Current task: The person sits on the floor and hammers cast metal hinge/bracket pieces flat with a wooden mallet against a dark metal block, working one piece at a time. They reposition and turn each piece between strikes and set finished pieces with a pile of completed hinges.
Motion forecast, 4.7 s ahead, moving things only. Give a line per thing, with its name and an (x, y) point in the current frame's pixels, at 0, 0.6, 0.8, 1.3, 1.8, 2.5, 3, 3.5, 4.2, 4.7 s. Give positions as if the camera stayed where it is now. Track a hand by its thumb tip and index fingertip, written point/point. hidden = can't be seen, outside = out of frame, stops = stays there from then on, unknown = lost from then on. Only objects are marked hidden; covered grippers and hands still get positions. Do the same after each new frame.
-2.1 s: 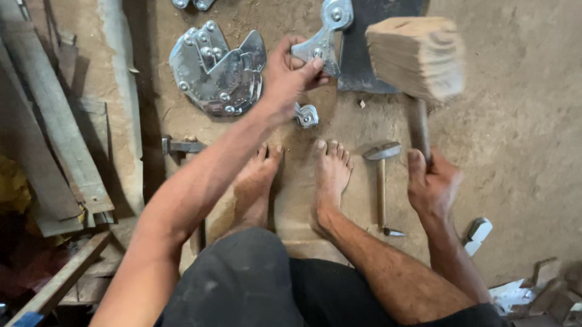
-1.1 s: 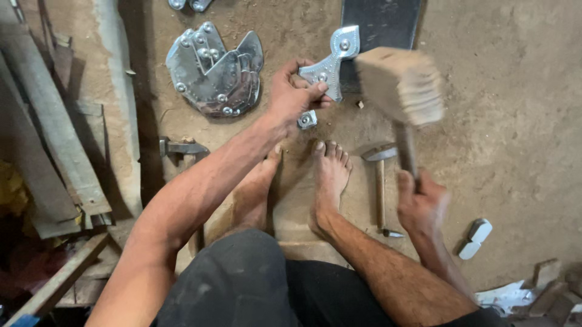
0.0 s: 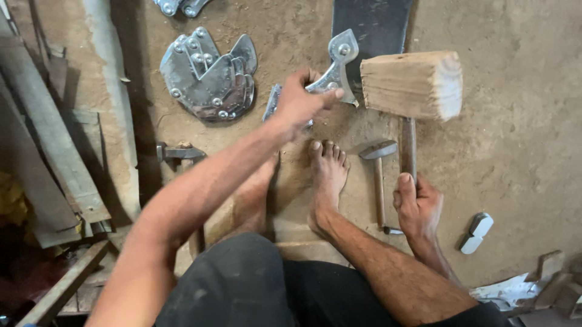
wooden mallet: (410, 88) (411, 66) (409, 62) (389, 66) (377, 72) (402, 61) (387, 90) (379, 67) (368, 35) (375, 30)
shiny metal hinge piece: (336, 71) (334, 96) (335, 99) (339, 97) (324, 100) (309, 94) (319, 101) (322, 101) (322, 98) (306, 59)
left hand: (338, 91)/(323, 79) (313, 83)/(313, 79) (313, 86)/(313, 81) (320, 84)/(318, 81) (322, 84)/(320, 77) (319, 79)/(320, 69) (319, 83)/(319, 73) (318, 86)/(315, 74) (318, 116)/(318, 111) (314, 80)/(311, 72)
right hand: (405, 174)/(399, 192) (404, 161)/(397, 178) (406, 162)/(403, 177) (387, 154)/(396, 163) (393, 160)/(402, 167) (398, 155)/(406, 165) (399, 170)/(407, 178) (394, 145)/(406, 153) (336, 120)/(339, 123) (400, 109)/(419, 104)

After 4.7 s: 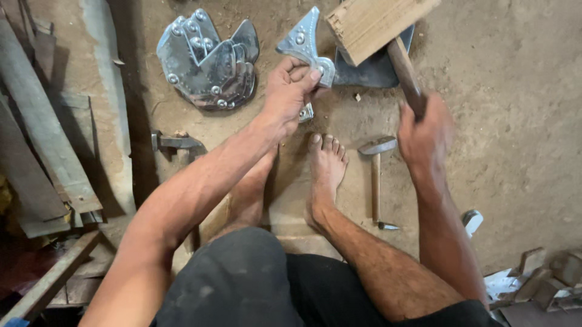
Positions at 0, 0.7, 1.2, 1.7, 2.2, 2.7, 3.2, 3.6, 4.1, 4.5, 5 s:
wooden mallet: (380, 23) (382, 75) (392, 107) (401, 95) (379, 110) (419, 89) (435, 70) (432, 61) (412, 44) (388, 41) (421, 20)
shiny metal hinge piece: (307, 49) (308, 45) (314, 56) (324, 58) (326, 62) (325, 40) (342, 35) (341, 46) (344, 45) (337, 34) (360, 40)
left hand: (315, 72)/(313, 63) (322, 64)/(316, 59) (322, 80)/(317, 73) (323, 86)/(317, 78) (324, 90)/(319, 84) (331, 73)/(323, 65) (335, 33)/(324, 6) (339, 44)/(332, 35) (341, 42)/(332, 29) (346, 43)/(334, 30) (356, 42)/(342, 27)
right hand: (401, 105)/(420, 101) (387, 161)/(398, 167) (392, 167)/(401, 172) (397, 169)/(407, 175) (395, 175)/(406, 183) (403, 164)/(403, 176) (406, 160)/(404, 170) (408, 150)/(435, 129) (395, 140)/(421, 115) (392, 140)/(415, 114) (407, 122)/(431, 95)

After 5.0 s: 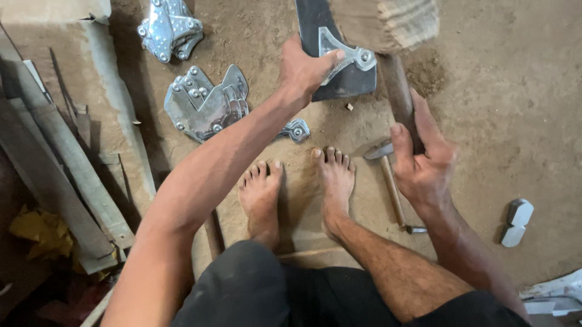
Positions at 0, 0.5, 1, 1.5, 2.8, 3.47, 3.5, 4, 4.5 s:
wooden mallet: (385, 25) (358, 13) (380, 97) (442, 84) (427, 54) (399, 43) (402, 43) (416, 47) (420, 83)
shiny metal hinge piece: (342, 55) (341, 50) (347, 49) (337, 51) (328, 46) (320, 51) (320, 52) (318, 53) hidden
left hand: (338, 57)/(323, 47) (338, 53)/(325, 41) (341, 46)/(320, 45) (342, 52)/(298, 23) (323, 48)/(298, 31) (314, 51)/(296, 33) (313, 52)/(296, 34) (308, 58)/(297, 46) unknown
right hand: (395, 122)/(412, 91) (388, 109)/(399, 82) (398, 169)/(408, 142) (427, 168)/(427, 152) (416, 119)/(426, 97) (408, 123)/(414, 102) (408, 123)/(415, 102) (414, 128)/(415, 110) (411, 155)/(411, 144)

